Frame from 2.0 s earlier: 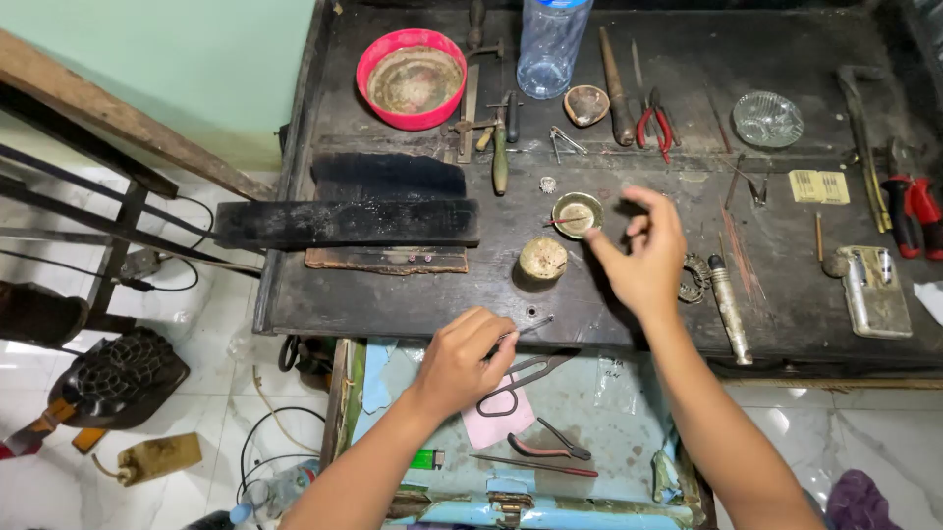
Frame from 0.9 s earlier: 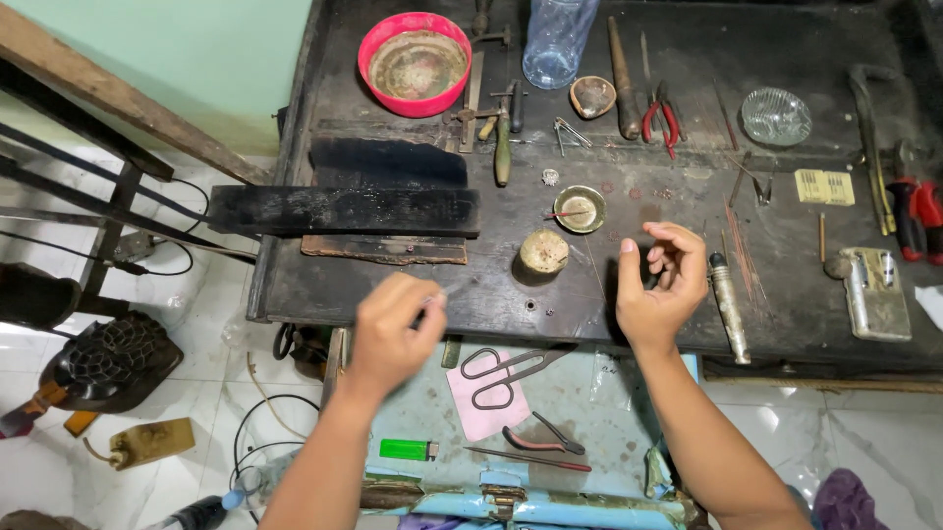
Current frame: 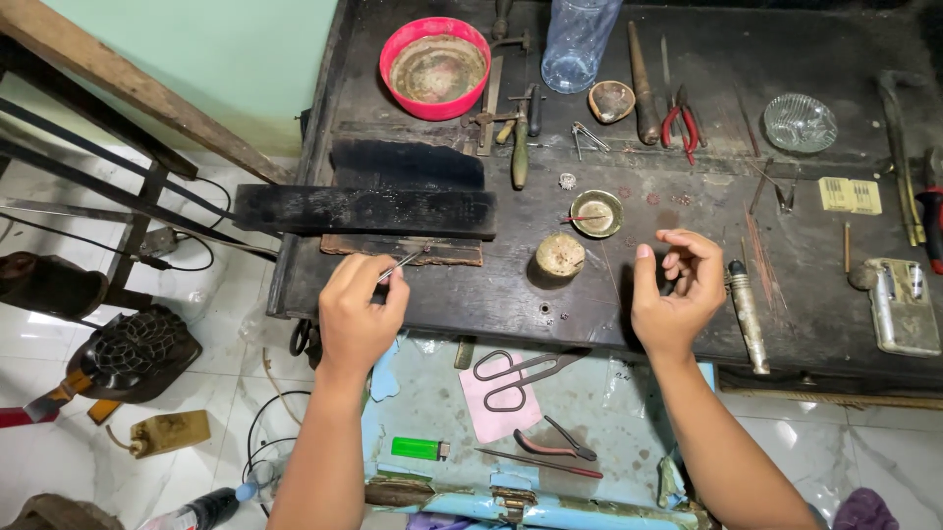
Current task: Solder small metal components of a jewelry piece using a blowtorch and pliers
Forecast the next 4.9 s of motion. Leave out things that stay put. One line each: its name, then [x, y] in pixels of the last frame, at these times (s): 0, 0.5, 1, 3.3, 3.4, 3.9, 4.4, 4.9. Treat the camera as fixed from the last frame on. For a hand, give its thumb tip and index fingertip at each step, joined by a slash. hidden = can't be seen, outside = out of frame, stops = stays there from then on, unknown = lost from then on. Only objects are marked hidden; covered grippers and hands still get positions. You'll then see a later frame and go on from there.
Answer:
silver tweezers: [398, 265] [404, 266] [512, 329] [466, 302] stops
dark loop-handled metal shears: [523, 375] [523, 375] [523, 375] [523, 375] [523, 375] [523, 375] [524, 372] [517, 409]
tiny copper jewelry piece: [427, 250] [430, 250] [544, 320] stops
left hand: [393, 269]/[396, 268] [394, 271]/[401, 274] [506, 328]/[508, 329] unknown
right hand: [647, 241]/[667, 243] [646, 243]/[666, 245] [644, 245]/[665, 246] [642, 247]/[657, 253] [636, 250]/[649, 254] [620, 260]/[618, 258] [600, 269]/[593, 285] [550, 330]/[551, 309]

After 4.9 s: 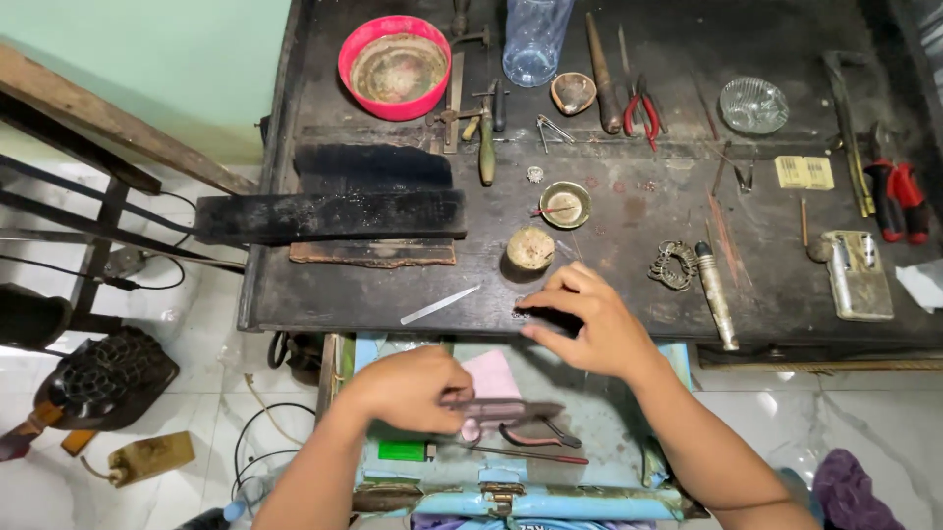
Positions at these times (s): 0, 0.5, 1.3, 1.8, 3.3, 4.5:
dark loop-handled metal shears: [498, 409] [477, 327] [482, 316] [514, 323] [516, 337] [524, 345]
tiny copper jewelry piece: [539, 312] [539, 312] [544, 294] [572, 270] [565, 296] [582, 299]
left hand: [457, 421]/[453, 407] [482, 383]/[487, 359] [491, 355]/[488, 335] [492, 365]/[491, 365] [497, 368]/[496, 366] [505, 382]/[497, 374]
right hand: [524, 330]/[525, 309] [539, 328]/[538, 298] [544, 296]/[551, 286] [586, 268]/[589, 260] [570, 297]/[573, 292] [591, 306]/[595, 299]

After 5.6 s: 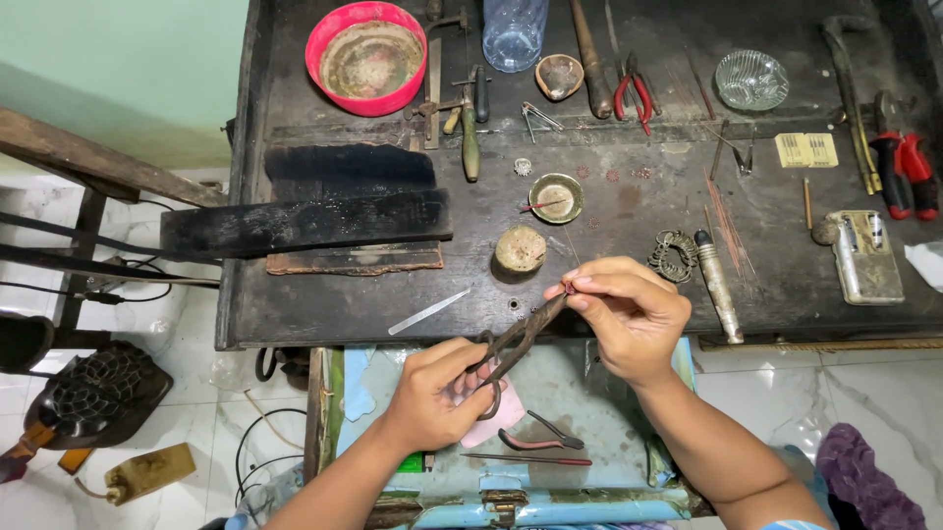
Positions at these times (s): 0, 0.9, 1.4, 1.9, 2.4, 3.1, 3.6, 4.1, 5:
dark loop-handled metal shears: [513, 343] [512, 342] [512, 344] [512, 343] [519, 346] [467, 350] [468, 338] [475, 338] [472, 331]
tiny copper jewelry piece: [569, 289] [565, 293] [565, 303] [567, 305] [574, 310] [537, 343] [541, 347] [557, 321] [547, 315]
left hand: [493, 380]/[488, 377] [487, 374]/[487, 368] [483, 376]/[485, 363] [480, 374]/[479, 371] [487, 380]/[475, 391] [474, 382]/[482, 354] [471, 374]/[481, 347] [477, 378]/[484, 350] [480, 368]/[477, 357]
right hand: [573, 295]/[577, 290] [565, 299]/[574, 299] [568, 305]/[576, 309] [568, 309]/[578, 314] [577, 309]/[588, 323] [550, 341]/[544, 336] [548, 352]/[543, 336] [557, 328]/[582, 291] [553, 313]/[547, 301]

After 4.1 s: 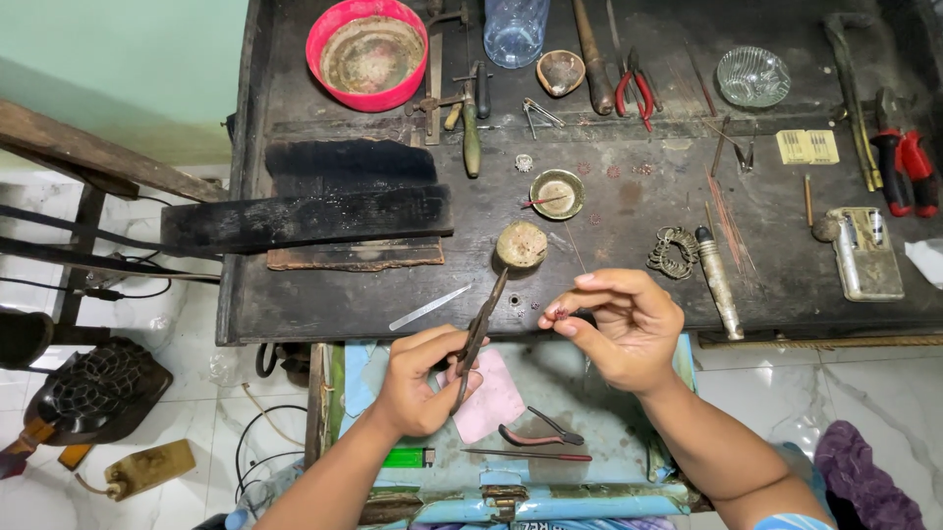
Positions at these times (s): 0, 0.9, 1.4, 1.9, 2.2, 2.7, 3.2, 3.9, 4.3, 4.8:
dark loop-handled metal shears: [476, 333] [473, 326] [478, 328] [502, 336] [503, 337] [505, 338] [510, 342] [510, 341] [519, 348] [520, 354]
tiny copper jewelry piece: [533, 306] [533, 306] [528, 299] [565, 289] [572, 295] [574, 293] [571, 290] [574, 296] [582, 302] [583, 311]
left hand: [478, 373]/[485, 345] [481, 362]/[478, 352] [484, 366]/[478, 355] [481, 377]/[484, 369] stops
right hand: [558, 323]/[583, 285] [554, 309]/[548, 296] [532, 300]/[525, 290] [564, 300]/[576, 289] [570, 302]/[578, 288] [575, 301]/[584, 285] [579, 297]/[588, 276] [581, 302]/[589, 276] [584, 311]/[589, 298] [582, 322]/[593, 304]

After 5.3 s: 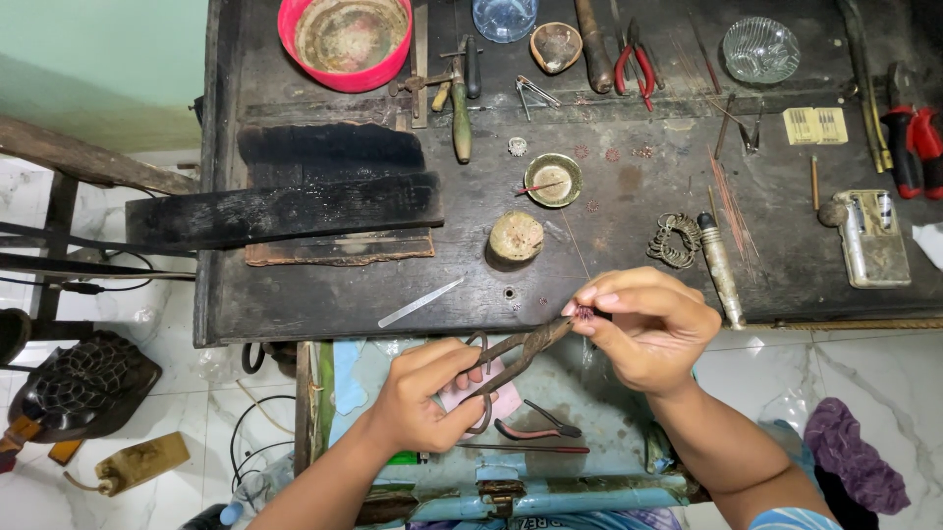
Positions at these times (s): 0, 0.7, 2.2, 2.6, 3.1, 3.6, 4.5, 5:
dark loop-handled metal shears: [516, 352] [516, 352] [510, 342] [511, 343] [509, 343] [513, 343] [539, 414] [516, 379]
tiny copper jewelry piece: [584, 312] [584, 320] [572, 302] [571, 309] [574, 310] [578, 310] [588, 306] [597, 256]
left hand: [472, 387]/[478, 371] [470, 388]/[477, 373] [473, 381]/[473, 374] [474, 379]/[478, 364] [473, 379]/[475, 364] [474, 378]/[475, 367] [487, 427]/[497, 396] [482, 408]/[474, 394]
right hand: [577, 318]/[601, 304] [579, 324]/[613, 306] [569, 307]/[576, 296] [567, 318]/[581, 303] [565, 321]/[589, 310] [567, 321]/[593, 310] [592, 316]/[589, 283] [594, 264]/[603, 247]

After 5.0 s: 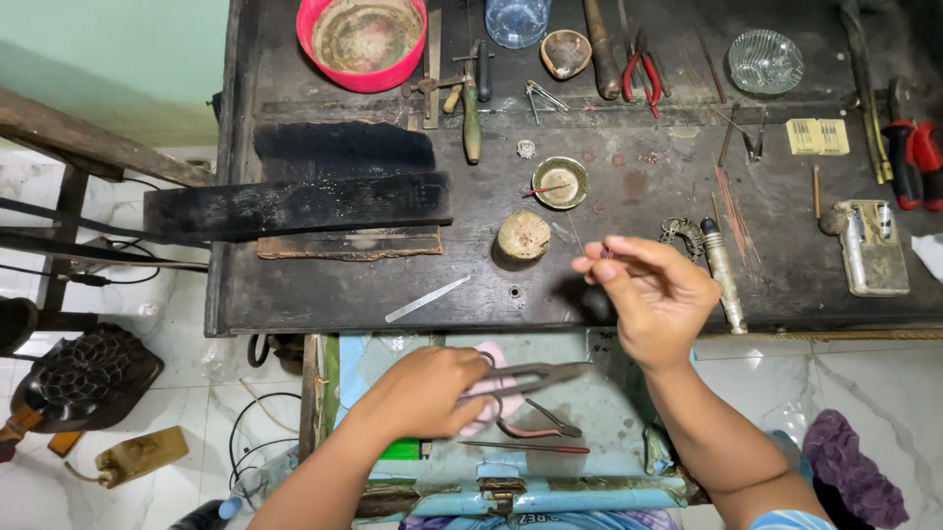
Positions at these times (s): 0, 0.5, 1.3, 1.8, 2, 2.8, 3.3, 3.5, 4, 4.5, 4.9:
dark loop-handled metal shears: [519, 378] [500, 372] stops
small round metal dish: [560, 183] [560, 183] [560, 183] [560, 183] [568, 179] [482, 258] [480, 294] stops
thin red-handled applicator stick: [547, 188] [547, 188] [548, 185] [554, 175] [556, 174] [468, 252] [463, 291] stops
tiny copper jewelry piece: [604, 255] [616, 227] [633, 185] [596, 192] [595, 191] [529, 287] [528, 301] [532, 295] stops
left hand: [486, 404]/[478, 390] [485, 385]/[486, 382] [524, 184]/[529, 191] [538, 175]/[538, 176] [541, 173]/[546, 170] [456, 261]/[453, 248] [443, 302]/[446, 299] [442, 300]/[450, 294] [444, 297]/[450, 296] stops
right hand: [601, 262]/[610, 246] [616, 234]/[624, 216] [631, 192]/[641, 177] [596, 196]/[600, 183] [596, 195]/[597, 184] [534, 294]/[532, 277] [534, 309]/[529, 295] [537, 300]/[535, 288] stops

